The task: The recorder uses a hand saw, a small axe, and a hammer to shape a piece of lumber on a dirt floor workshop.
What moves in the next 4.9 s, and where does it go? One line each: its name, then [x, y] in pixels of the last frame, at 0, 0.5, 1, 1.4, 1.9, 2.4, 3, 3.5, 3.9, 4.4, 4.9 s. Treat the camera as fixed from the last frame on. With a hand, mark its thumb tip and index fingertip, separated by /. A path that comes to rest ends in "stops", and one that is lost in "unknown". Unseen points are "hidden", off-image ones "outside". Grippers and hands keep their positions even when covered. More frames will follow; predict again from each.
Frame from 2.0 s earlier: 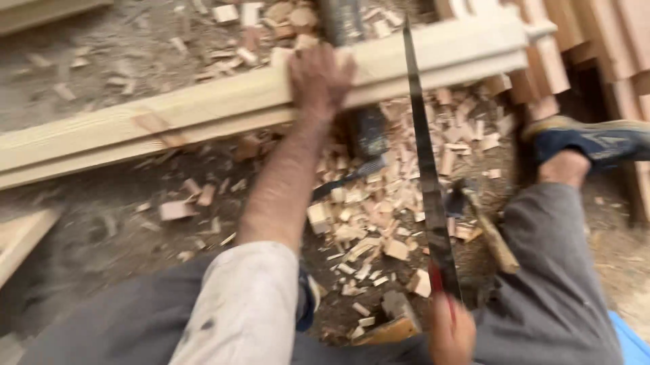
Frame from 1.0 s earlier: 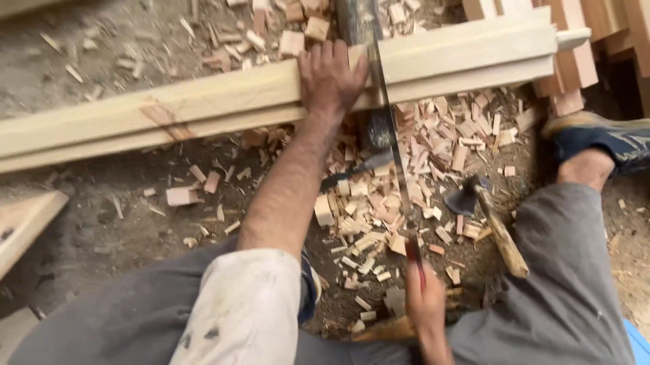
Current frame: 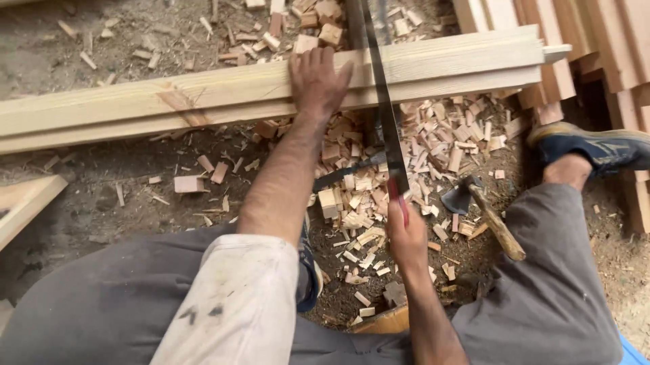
hand saw with red handle: [386, 109] [370, 82] [374, 94] [360, 45] [363, 79] [368, 112] [360, 81] [368, 112] [382, 170] [366, 124] [388, 140]
long pale grooved wooden beam: [269, 91] [284, 78] [281, 75] [278, 73] [272, 74] [275, 74] [267, 75] [267, 73] [270, 79] [268, 70] [266, 71]
left hand: [351, 61]/[331, 48] [350, 48]/[323, 34] unknown
right hand: [393, 205]/[389, 222] [380, 159]/[375, 177] [385, 175]/[380, 194] [369, 114]/[365, 133] [377, 160]/[369, 182] [384, 203]/[377, 224] [375, 168]/[369, 193] [384, 208]/[375, 231] [395, 262]/[388, 268] [382, 223]/[379, 231] [402, 246]/[395, 264]

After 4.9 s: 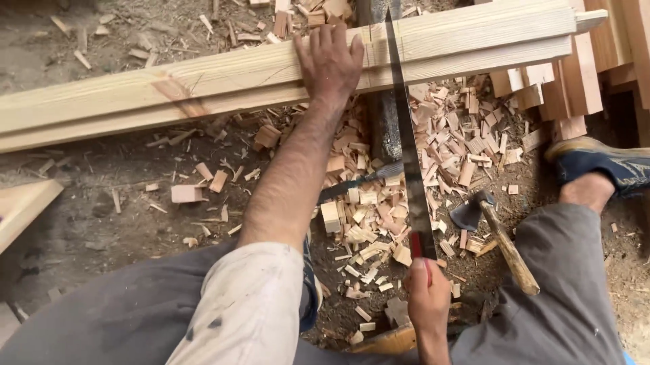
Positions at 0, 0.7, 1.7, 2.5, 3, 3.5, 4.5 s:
hand saw with red handle: [408, 152] [415, 144] [387, 76] [387, 136] [385, 72] [401, 139] [389, 120]
long pale grooved wooden beam: [282, 75] [291, 88] [287, 95] [294, 126] [286, 88] [289, 86] [268, 62]
left hand: [359, 34]/[339, 18] [378, 65]/[350, 58] [332, 88]/[346, 57] [335, 138]/[351, 106] [350, 87]/[348, 42] [373, 93]/[359, 30] [361, 68]/[349, 20]
right hand: [420, 265]/[411, 284] [422, 258]/[412, 272] [396, 154]/[389, 176] [403, 234]/[395, 245] [393, 130]/[388, 156] [414, 217]/[407, 236] [404, 227]/[406, 203]

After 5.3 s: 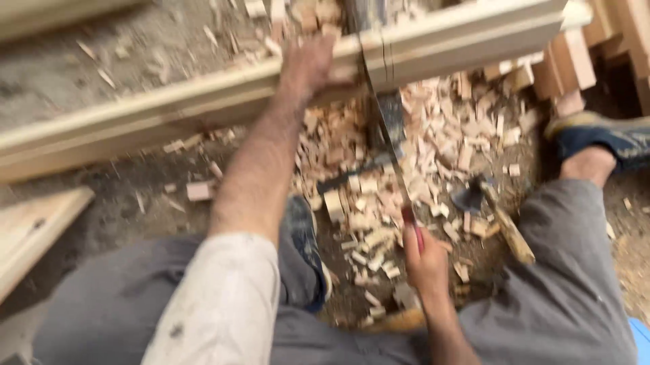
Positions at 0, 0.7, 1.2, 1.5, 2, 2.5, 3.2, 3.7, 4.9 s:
hand saw with red handle: [384, 132] [369, 67] [379, 120] [366, 84] [365, 51] [368, 46] [430, 134] [387, 76] [398, 153]
long pale grooved wooden beam: [279, 88] [278, 87] [275, 94] [275, 99] [276, 86] [271, 76] [275, 80] [278, 68] [276, 76]
left hand: [352, 78]/[333, 41] [353, 89]/[334, 53] [353, 87]/[331, 43] [322, 72]/[333, 47] [332, 77]/[335, 43] [341, 68]/[333, 24] [360, 87]/[338, 37] [353, 74]/[339, 30] [361, 89]/[340, 41]
right hand: [409, 228]/[405, 239] [388, 146]/[382, 169] [399, 221]/[395, 219] [387, 163]/[383, 190] [381, 126]/[380, 150] [382, 126]/[378, 151] [440, 252]/[434, 267] [403, 158]/[398, 179] [420, 261]/[415, 267]

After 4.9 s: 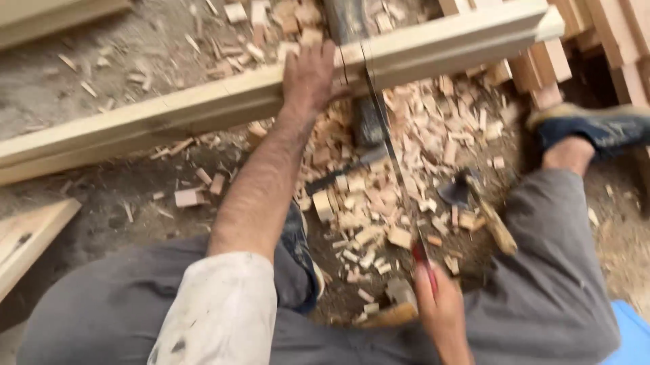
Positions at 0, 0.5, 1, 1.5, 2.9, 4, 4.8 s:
hand saw with red handle: [394, 162] [399, 176] [383, 102] [383, 80] [415, 198] [425, 154] [393, 110]
long pale grooved wooden beam: [269, 91] [277, 106] [275, 92] [281, 100] [273, 86] [292, 136] [288, 100]
left hand: [354, 100]/[331, 54] [358, 99]/[338, 42] [353, 91]/[337, 47] [361, 110]/[346, 66] [358, 85]/[334, 47] [379, 156]/[359, 99] [357, 58]/[334, 51]
right hand: [421, 270]/[417, 276] [425, 282]/[423, 267] [406, 184]/[402, 186] [401, 160]/[396, 181] [448, 323]/[446, 328] [448, 260]/[439, 274] [413, 191]/[408, 210]

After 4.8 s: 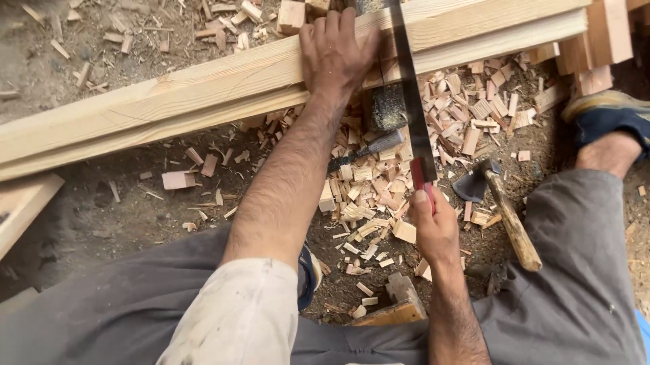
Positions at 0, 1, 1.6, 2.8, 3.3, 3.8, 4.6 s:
hand saw with red handle: [411, 96] [408, 92] [408, 103] [407, 98] [412, 139] [416, 138] [397, 79]
long pale grooved wooden beam: [289, 73] [293, 68] [290, 61] [287, 62] [285, 64] [286, 59] [277, 72]
left hand: [374, 26]/[347, 14] [380, 20]/[351, 2] [378, 16]/outside [370, 7]/outside [362, 17]/[345, 11] [366, 10]/[347, 12] [366, 17]/[352, 17]
right hand: [424, 193]/[416, 210] [422, 181]/[417, 203] [423, 198]/[417, 221] [420, 197]/[414, 217] [428, 253]/[423, 265] [435, 258]/[431, 253] [413, 187]/[408, 207]

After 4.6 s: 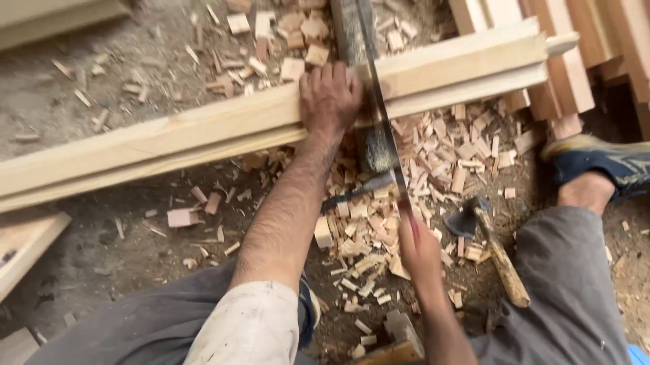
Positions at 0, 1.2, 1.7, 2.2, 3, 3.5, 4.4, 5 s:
hand saw with red handle: [386, 122] [387, 131] [406, 202] [461, 176] [413, 140] [396, 110] [393, 99] [387, 100]
long pale grooved wooden beam: [276, 117] [274, 106] [279, 95] [283, 111] [316, 107] [310, 109] [304, 103] [293, 100]
left hand: [356, 71]/[344, 70] [354, 61]/[338, 67] [350, 55]/[339, 55] [341, 131]/[314, 62] [382, 75]/[352, 67] [378, 81]/[346, 68] [378, 75]/[344, 54] [369, 71]/[341, 56]
right hand: [405, 219]/[402, 239] [409, 225]/[407, 251] [432, 330]/[430, 331] [463, 286]/[450, 303] [411, 241]/[402, 248] [405, 189]/[400, 208] [398, 156]/[396, 182] [400, 175]/[395, 197]

